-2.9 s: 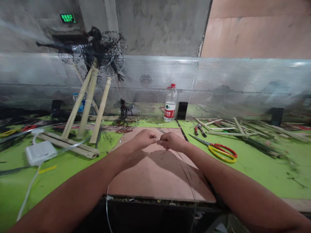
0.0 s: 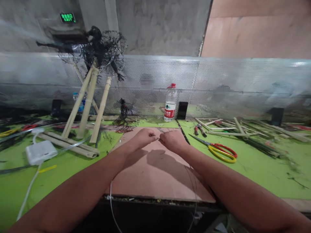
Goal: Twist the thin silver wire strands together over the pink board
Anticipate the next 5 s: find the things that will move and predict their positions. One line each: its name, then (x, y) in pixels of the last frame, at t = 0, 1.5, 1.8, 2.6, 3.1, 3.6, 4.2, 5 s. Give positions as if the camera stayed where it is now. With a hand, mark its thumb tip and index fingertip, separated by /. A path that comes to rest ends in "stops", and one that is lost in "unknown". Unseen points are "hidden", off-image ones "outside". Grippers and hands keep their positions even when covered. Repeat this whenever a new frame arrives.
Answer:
large silver wire loop: (154, 186) (150, 188) (153, 185) (152, 185) (151, 187) (151, 184) (156, 183) (160, 187)
left hand: (159, 138)/(153, 141) (157, 140)/(152, 143) (159, 136)/(154, 140) (160, 136)/(159, 137) (161, 138)/(160, 139) (158, 136)/(156, 138) (153, 134)/(151, 139) (155, 142)/(152, 144)
right hand: (160, 140)/(164, 142) (159, 139)/(164, 144) (162, 133)/(161, 141) (162, 133)/(164, 140) (163, 137)/(165, 143) (163, 132)/(160, 140) (163, 136)/(163, 140) (161, 142)/(163, 146)

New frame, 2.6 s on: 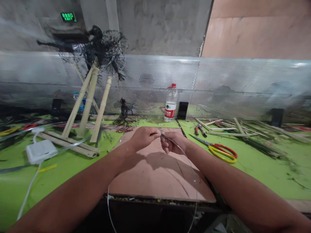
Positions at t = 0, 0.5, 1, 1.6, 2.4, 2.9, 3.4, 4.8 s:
large silver wire loop: (153, 185) (151, 187) (151, 184) (157, 183) (160, 187) (167, 193) (165, 195) (151, 181)
left hand: (160, 136)/(159, 137) (161, 138)/(160, 139) (158, 136)/(156, 138) (153, 134)/(151, 139) (155, 142)/(152, 144) (151, 152)/(150, 154) (149, 152)/(149, 155) (158, 131)/(158, 136)
right hand: (163, 133)/(164, 140) (163, 137)/(166, 143) (163, 132)/(161, 140) (163, 136)/(163, 140) (162, 142)/(163, 146) (163, 149)/(163, 152) (157, 153)/(156, 154) (163, 133)/(167, 139)

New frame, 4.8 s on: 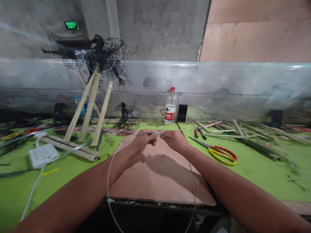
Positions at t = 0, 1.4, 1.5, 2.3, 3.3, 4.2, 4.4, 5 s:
large silver wire loop: (151, 184) (139, 183) (138, 183) (139, 183) (140, 184) (137, 182) (134, 183) (152, 186)
left hand: (158, 134)/(157, 139) (159, 134)/(158, 141) (159, 133)/(157, 140) (159, 135)/(156, 141) (157, 137)/(155, 140) (159, 133)/(158, 141) (158, 133)/(158, 138) (145, 127)/(149, 134)
right hand: (163, 136)/(167, 142) (160, 137)/(163, 142) (160, 137)/(163, 142) (162, 137)/(164, 141) (160, 136)/(161, 138) (162, 136)/(164, 140) (160, 136)/(160, 139) (162, 137)/(163, 141)

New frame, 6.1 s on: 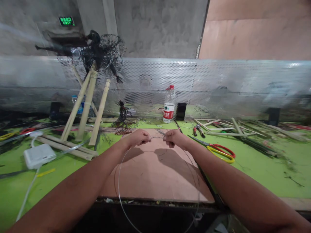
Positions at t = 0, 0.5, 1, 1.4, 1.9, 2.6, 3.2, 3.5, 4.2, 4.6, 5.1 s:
large silver wire loop: (159, 186) (162, 184) (160, 187) (159, 190) (160, 189) (159, 188) (159, 187) (157, 186) (151, 190) (153, 190) (154, 187)
short thin binding wire: hidden hidden hidden hidden hidden hidden hidden hidden hidden (172, 134) (167, 128)
left hand: (152, 139)/(149, 143) (152, 140)/(150, 143) (152, 141)/(150, 144) (153, 145)/(148, 148) (153, 144)/(148, 148) (153, 142)/(154, 140) (154, 143)/(151, 146) (155, 143)/(151, 147) (150, 150)/(150, 151) (151, 151)/(151, 153) (153, 143)/(152, 145)
right hand: (163, 139)/(167, 142) (165, 137)/(166, 141) (163, 139)/(165, 142) (163, 145)/(165, 146) (163, 144)/(164, 146) (161, 143)/(163, 145) (160, 145)/(161, 148) (159, 145)/(160, 148) (175, 126)/(176, 129) (180, 138)/(179, 138) (174, 126)/(171, 125)

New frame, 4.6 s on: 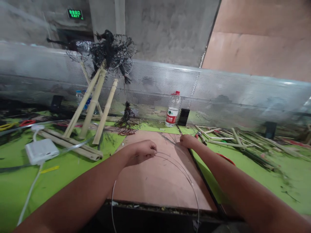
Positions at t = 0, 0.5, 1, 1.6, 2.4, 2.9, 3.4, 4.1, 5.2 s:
large silver wire loop: (155, 195) (157, 192) (156, 190) (168, 181) (181, 183) (181, 183) (181, 184) (156, 197) (156, 198)
short thin binding wire: (175, 138) (172, 133) (172, 133) (163, 135) (161, 137) (161, 137) (162, 138) (166, 150) (166, 153)
left hand: (156, 155)/(155, 157) (158, 147)/(156, 149) (157, 143)/(157, 143) (155, 132)/(158, 129) (160, 132)/(160, 140) (159, 131)/(159, 139) (161, 134)/(158, 140) (162, 155)/(159, 157) (163, 153)/(159, 156)
right hand: (182, 143)/(182, 144) (178, 132)/(175, 131) (180, 134)/(177, 135) (170, 140)/(166, 141) (167, 142)/(167, 146) (167, 144)/(165, 145) (168, 145)/(165, 146) (169, 147)/(167, 149) (167, 153)/(166, 156)

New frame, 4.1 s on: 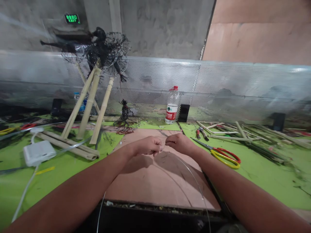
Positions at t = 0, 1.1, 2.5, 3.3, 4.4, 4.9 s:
large silver wire loop: (155, 195) (155, 197) (167, 192) (166, 191) (151, 193) (154, 193)
short thin binding wire: (164, 147) (164, 150) (160, 145) (158, 147) (179, 163) (168, 154)
left hand: (160, 152)/(157, 154) (161, 150)/(157, 153) (161, 145)/(158, 146) (157, 143)/(152, 144) (155, 146)/(155, 146) (160, 145)/(157, 148)
right hand: (168, 143)/(166, 146) (165, 150)/(164, 153) (164, 145)/(163, 146) (158, 150)/(161, 151) (172, 153)/(165, 150) (161, 151)/(160, 152)

